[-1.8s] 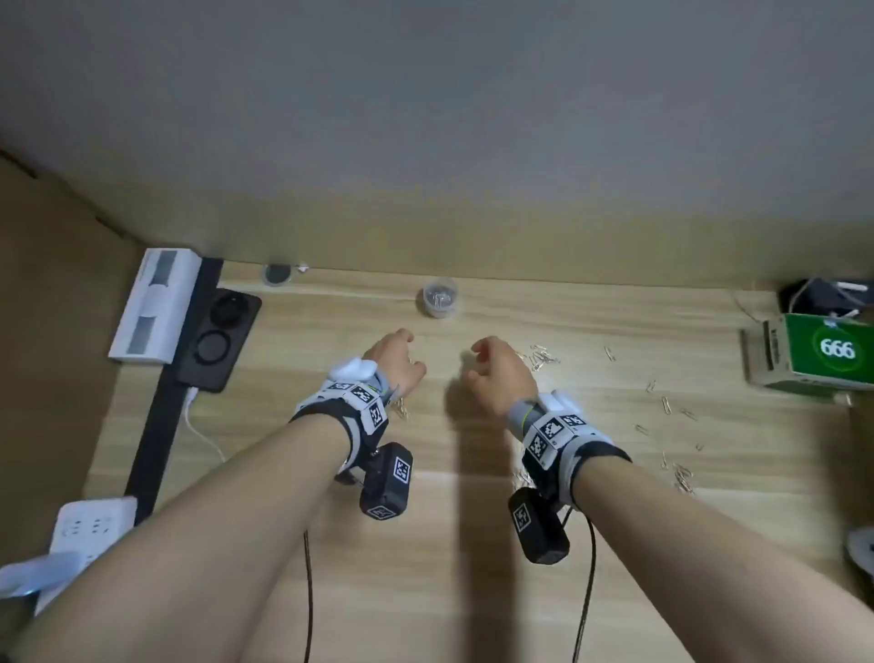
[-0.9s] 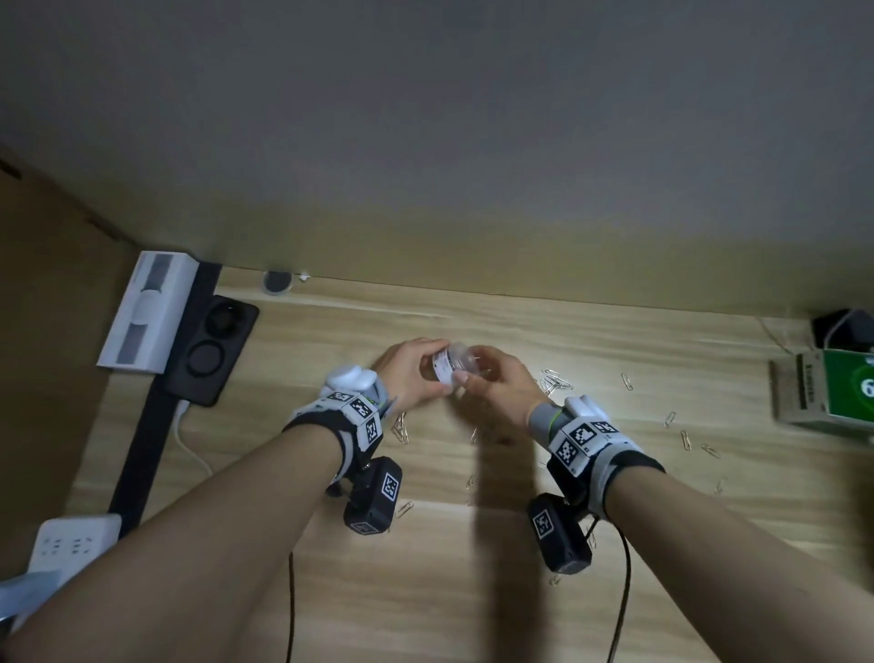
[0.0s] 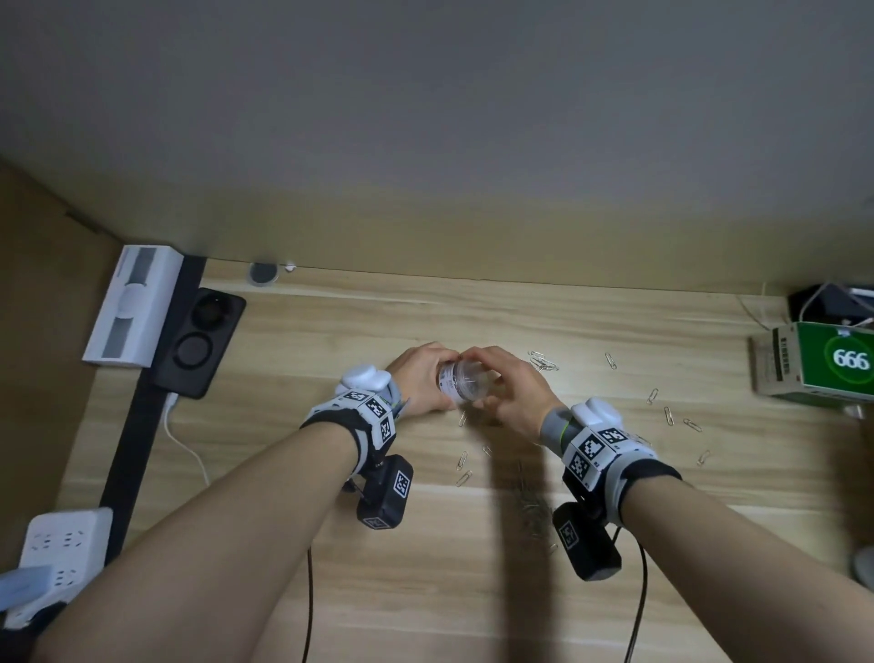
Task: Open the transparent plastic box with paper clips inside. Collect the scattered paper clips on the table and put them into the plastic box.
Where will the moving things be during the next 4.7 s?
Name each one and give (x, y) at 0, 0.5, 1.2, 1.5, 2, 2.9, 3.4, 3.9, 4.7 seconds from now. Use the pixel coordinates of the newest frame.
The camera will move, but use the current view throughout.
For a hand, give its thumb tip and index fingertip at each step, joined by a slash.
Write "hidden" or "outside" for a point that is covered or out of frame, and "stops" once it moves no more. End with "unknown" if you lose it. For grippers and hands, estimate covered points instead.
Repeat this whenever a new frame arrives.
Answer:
small round clear plastic box: (452, 380) (451, 341) (441, 341) stops
round clear plastic lid: (472, 379) (491, 329) (514, 319) stops
bunch of silver paper clips: hidden hidden hidden hidden (528, 505) (507, 492) (506, 490) (522, 480) (522, 468)
bunch of silver paper clips: hidden hidden hidden hidden hidden (437, 519) (430, 480) (425, 460) (439, 471)
left hand: (457, 409)/(462, 372) (449, 365)/(455, 321) (426, 371)/(418, 321) (410, 446)/(408, 412) (450, 529)/(455, 495) (436, 518)/(424, 521) (421, 489)/(425, 479) (410, 465)/(425, 479) (429, 448)/(439, 467)
right hand: (480, 407)/(463, 364) (488, 341)/(497, 313) (518, 350)/(536, 339) (518, 416)/(531, 405) (529, 543)/(553, 508) (511, 502)/(514, 503) (530, 495)/(519, 496) (538, 483)/(540, 501) (537, 453)/(525, 465)

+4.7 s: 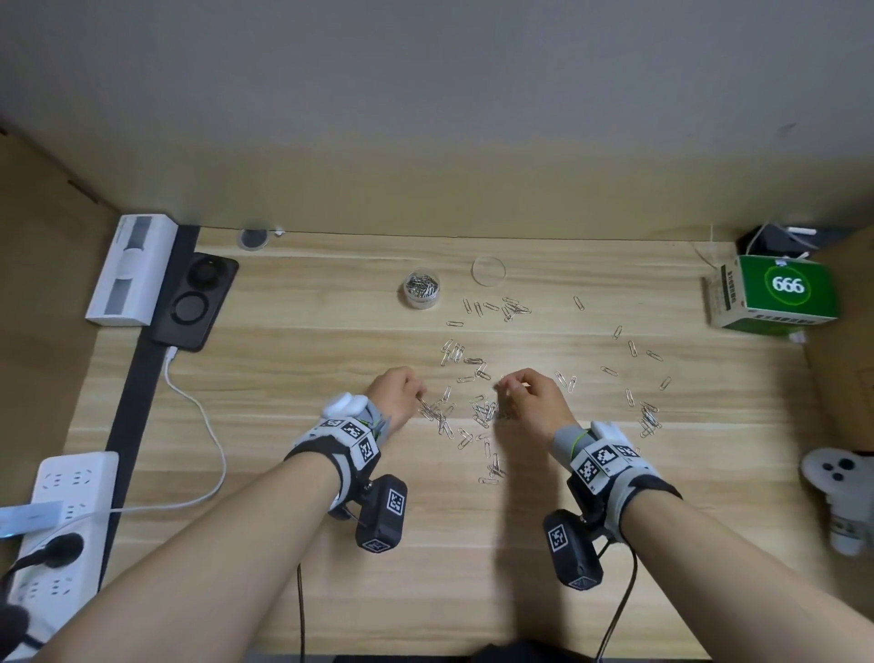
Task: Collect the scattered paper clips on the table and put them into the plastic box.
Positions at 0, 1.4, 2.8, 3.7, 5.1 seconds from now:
bunch of silver paper clips: (500, 396) hidden (451, 282) (466, 290) (415, 262)
bunch of silver paper clips: (423, 402) hidden (414, 277) hidden hidden
left hand: (414, 383)/(423, 398) (415, 370)/(405, 396) (409, 265)/(413, 278) (414, 247)/(432, 254) (363, 269)/(379, 277)
right hand: (513, 383)/(502, 392) (494, 396)/(493, 416) (447, 285)/(458, 304) (461, 295)/(468, 314) (426, 254)/(410, 257)

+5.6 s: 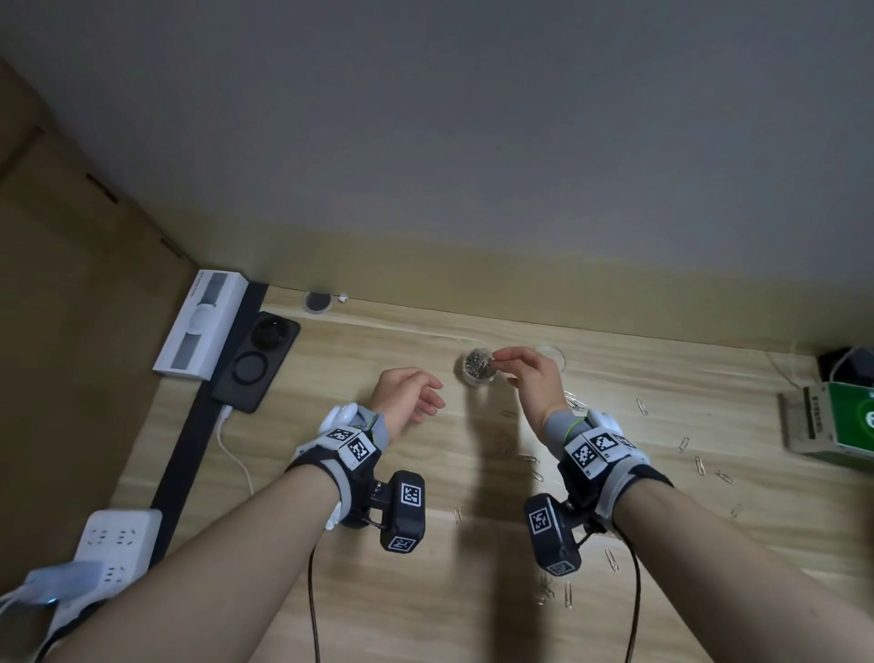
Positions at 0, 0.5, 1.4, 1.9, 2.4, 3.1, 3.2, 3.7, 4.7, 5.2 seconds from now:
small bunch of silver paper clips: hidden (532, 506) (545, 585) (535, 582) (532, 557) (527, 574) (526, 576) (523, 588) (625, 581) hidden
left hand: (425, 380)/(439, 388) (426, 507)/(437, 493) (435, 555)/(447, 554) (457, 544)/(454, 545) (433, 545)/(441, 546) (418, 530)/(408, 513) (421, 531)/(409, 522) (431, 532)/(428, 539) (511, 568)/(515, 575) (516, 576)/(503, 575)
right hand: (501, 367)/(493, 360) (544, 508)/(548, 506) (556, 589)/(560, 595) (534, 588)/(542, 587) (537, 569)/(541, 555) (515, 594)/(531, 574) (527, 602)/(539, 591) (525, 600)/(532, 589) (627, 590)/(644, 609) (603, 623)/(614, 629)

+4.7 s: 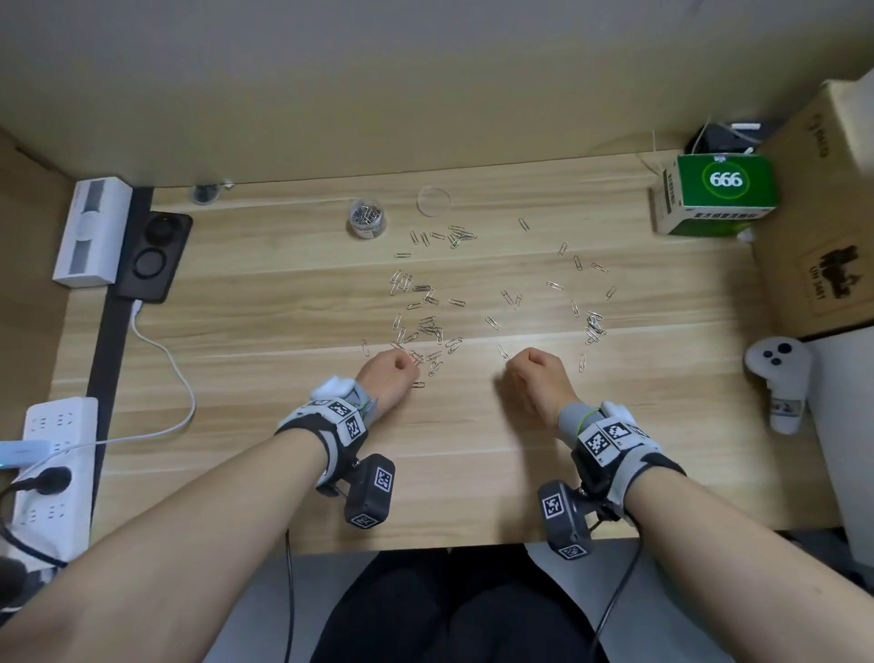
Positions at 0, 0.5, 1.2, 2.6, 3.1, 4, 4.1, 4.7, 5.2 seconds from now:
small bunch of silver paper clips: (507, 358) hidden hidden hidden (449, 344) (451, 303) (439, 287) (381, 208) (391, 200)
left hand: (412, 374)/(415, 377) (421, 382)/(411, 385) (418, 353)/(416, 355) (388, 335)/(385, 357) (411, 353)/(410, 342) (377, 308)/(376, 320) (359, 287)/(359, 295) (344, 206)/(356, 196) (341, 181)/(356, 182)
right hand: (511, 367)/(521, 374) (499, 402)/(509, 405) (523, 372)/(528, 372) (471, 344)/(472, 355) (443, 351)/(455, 340) (456, 316)/(464, 328) (450, 297)/(458, 301) (381, 209)/(380, 209) (399, 184)/(386, 202)

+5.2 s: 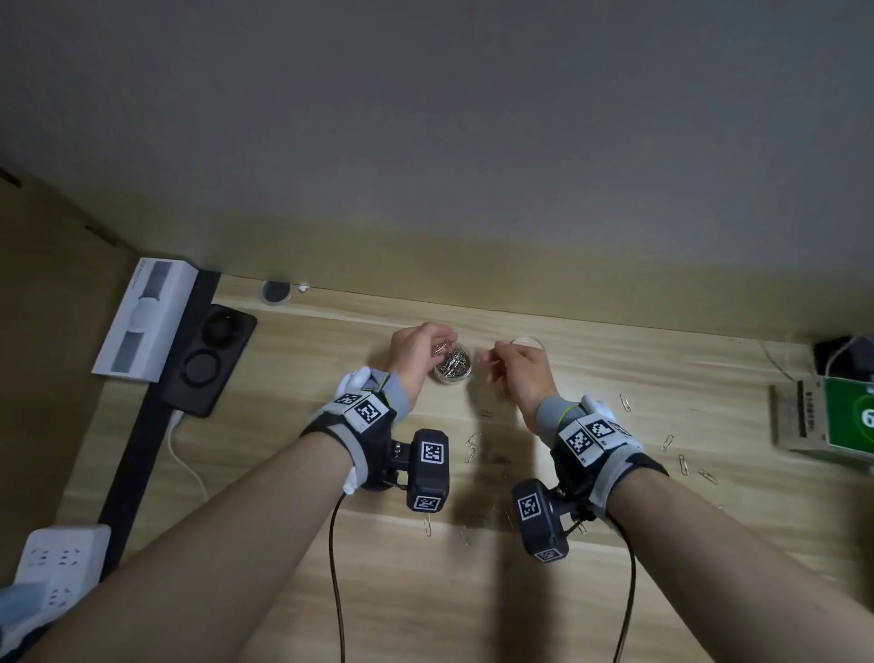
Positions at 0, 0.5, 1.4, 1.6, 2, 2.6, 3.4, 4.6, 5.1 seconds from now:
left hand: (436, 330)/(452, 331) (422, 335)/(440, 336) (398, 352)/(418, 356) (399, 369)/(415, 373) (414, 473)/(423, 460) (423, 555)/(433, 554) (429, 541)/(436, 533) (454, 534)/(445, 521) (445, 547)/(441, 532)
right hand: (499, 342)/(482, 361) (508, 368)/(497, 376) (473, 336)/(463, 340) (468, 356)/(462, 358) (526, 460)/(516, 458) (503, 590)/(507, 580) (518, 567)/(529, 574) (507, 523)/(514, 526) (520, 523)/(523, 521)

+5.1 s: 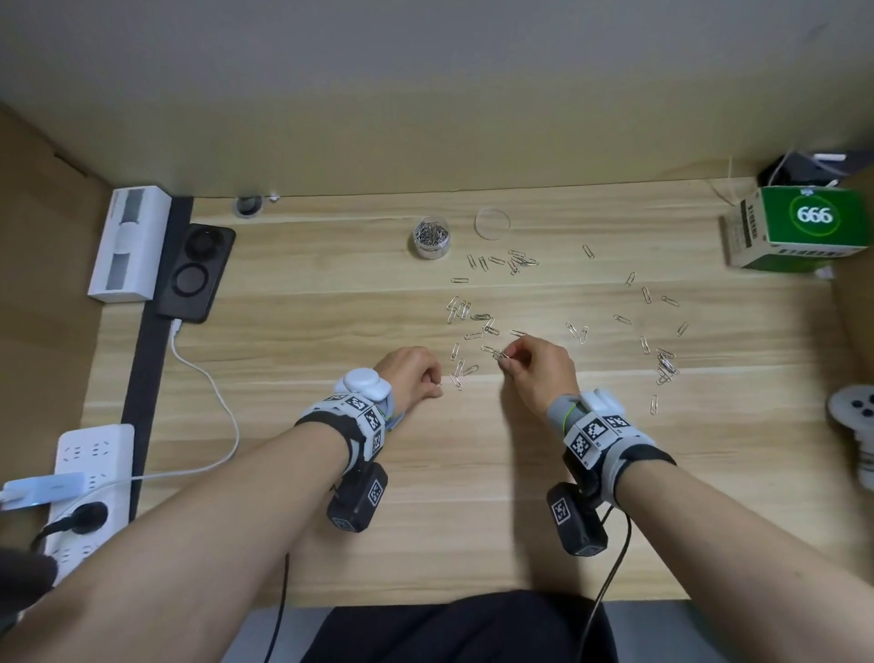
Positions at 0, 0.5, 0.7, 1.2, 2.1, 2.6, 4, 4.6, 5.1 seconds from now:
a few silver paper clips: (497, 355) (496, 352) (497, 350) (496, 361) (453, 231) hidden hidden hidden hidden
left hand: (439, 394)/(434, 384) (474, 374)/(452, 339) (473, 363)/(457, 337) (466, 363)/(457, 363) (423, 238)/(425, 234) (413, 248)/(419, 235) (436, 376)/(442, 380) (454, 370)/(446, 358) (440, 367)/(445, 367)
right hand: (504, 363)/(507, 362) (504, 361)/(503, 353) (501, 358)/(500, 346) (504, 366)/(501, 363) (453, 240)/(450, 230) (470, 246)/(462, 235) (479, 403)/(483, 403) (464, 401)/(470, 394) (495, 369)/(492, 364)

